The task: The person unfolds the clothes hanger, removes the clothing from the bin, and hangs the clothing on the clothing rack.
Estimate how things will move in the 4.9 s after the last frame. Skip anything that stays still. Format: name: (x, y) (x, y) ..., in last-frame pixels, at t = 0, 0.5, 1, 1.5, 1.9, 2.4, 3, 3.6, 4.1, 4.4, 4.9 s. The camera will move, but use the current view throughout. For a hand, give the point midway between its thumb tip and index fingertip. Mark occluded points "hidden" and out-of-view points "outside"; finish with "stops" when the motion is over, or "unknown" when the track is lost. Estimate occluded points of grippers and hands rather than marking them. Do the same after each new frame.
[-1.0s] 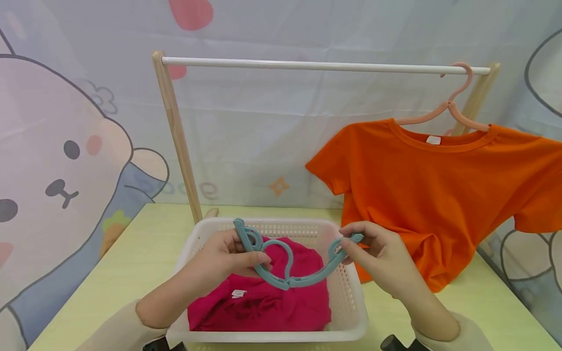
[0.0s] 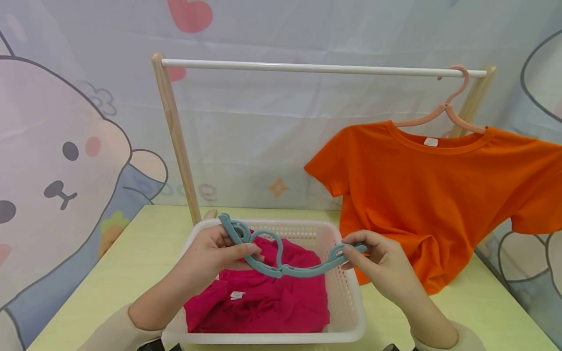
teal folding clothes hanger: (280, 271) (279, 267) (281, 272) (283, 276) (284, 277) (284, 274) (281, 272) (275, 268) (272, 262) (271, 260) (268, 254)
left hand: (257, 243) (256, 240) (258, 245) (262, 247) (263, 248) (261, 247) (258, 245) (252, 241) (246, 236) (244, 234) (242, 230)
right hand: (336, 244) (336, 247) (329, 254) (322, 265) (323, 271) (328, 258) (343, 240) (359, 232) (364, 227) (364, 225) (365, 222)

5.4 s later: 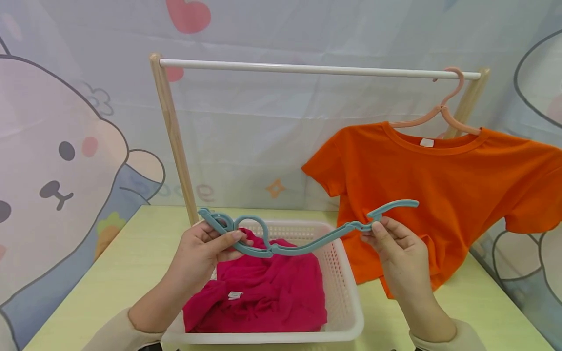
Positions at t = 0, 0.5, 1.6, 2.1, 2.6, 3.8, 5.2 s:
teal folding clothes hanger: (270, 252) (268, 249) (286, 263) (294, 270) (293, 272) (301, 250) (307, 234)
left hand: (240, 227) (241, 230) (263, 241) (273, 248) (274, 248) (266, 234) (265, 227)
right hand: (365, 220) (372, 215) (321, 225) (298, 245) (292, 271) (297, 250) (303, 229)

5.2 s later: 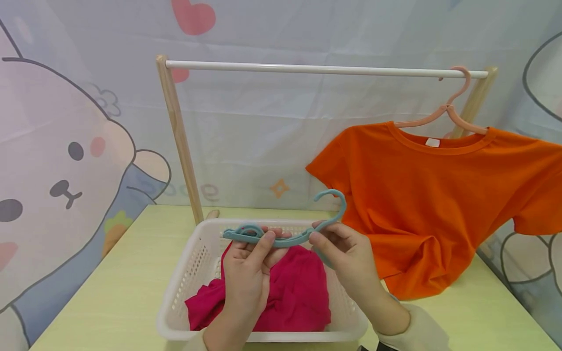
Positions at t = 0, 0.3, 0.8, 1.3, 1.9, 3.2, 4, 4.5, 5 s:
teal folding clothes hanger: (311, 234) (310, 235) (313, 236) (321, 236) (319, 249) (317, 260) (324, 254) (326, 250) (331, 245)
left hand: (269, 227) (270, 227) (271, 229) (261, 231) (271, 252) (276, 266) (270, 247) (259, 238) (249, 231)
right hand: (307, 229) (307, 231) (309, 234) (318, 233) (315, 244) (309, 255) (316, 249) (320, 245) (324, 240)

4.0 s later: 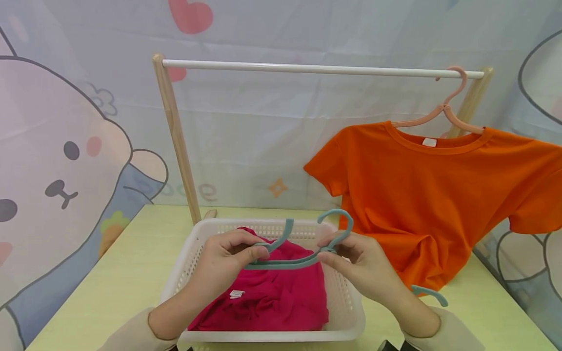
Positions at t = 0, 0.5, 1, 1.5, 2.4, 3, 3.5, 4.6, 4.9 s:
teal folding clothes hanger: (321, 253) (324, 250) (329, 245) (334, 237) (339, 232) (342, 233) (346, 234) (347, 239) (348, 241)
left hand: (268, 247) (257, 238) (246, 231) (241, 226) (241, 215) (245, 223) (240, 255) (226, 293) (223, 297)
right hand: (314, 248) (318, 245) (322, 239) (327, 232) (331, 226) (333, 229) (338, 229) (340, 235) (340, 236)

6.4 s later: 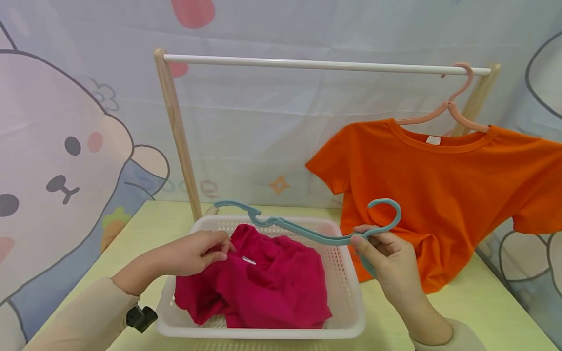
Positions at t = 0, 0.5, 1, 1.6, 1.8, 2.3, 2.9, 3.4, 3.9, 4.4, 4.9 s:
teal folding clothes hanger: (354, 237) (351, 241) (351, 246) (349, 250) (349, 252) (350, 255) (351, 250) (337, 254) (328, 257) (323, 258) (315, 257)
left hand: (228, 254) (227, 259) (220, 260) (210, 255) (208, 256) (210, 231) (223, 229) (240, 239) (256, 252) (268, 253) (290, 260)
right hand: (346, 232) (342, 236) (341, 240) (339, 244) (339, 246) (340, 249) (340, 245) (330, 248) (320, 251) (317, 252) (308, 253)

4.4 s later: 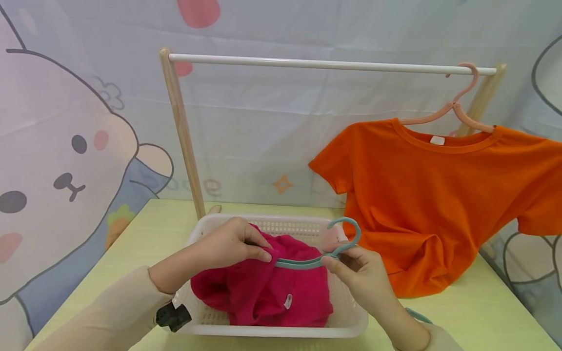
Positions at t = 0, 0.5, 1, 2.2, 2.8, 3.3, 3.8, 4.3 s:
teal folding clothes hanger: (326, 257) (318, 256) (319, 250) (311, 169) (321, 173) (301, 173) (265, 178) (247, 195)
magenta T-shirt: (265, 285) (266, 289) (269, 290) (265, 240) (263, 241) (260, 241) (252, 248) (252, 258)
left hand: (271, 252) (293, 259) (310, 255) (297, 183) (304, 187) (288, 188) (256, 192) (240, 206)
right hand: (320, 251) (311, 252) (313, 246) (324, 231) (317, 235) (316, 249) (327, 248) (339, 240)

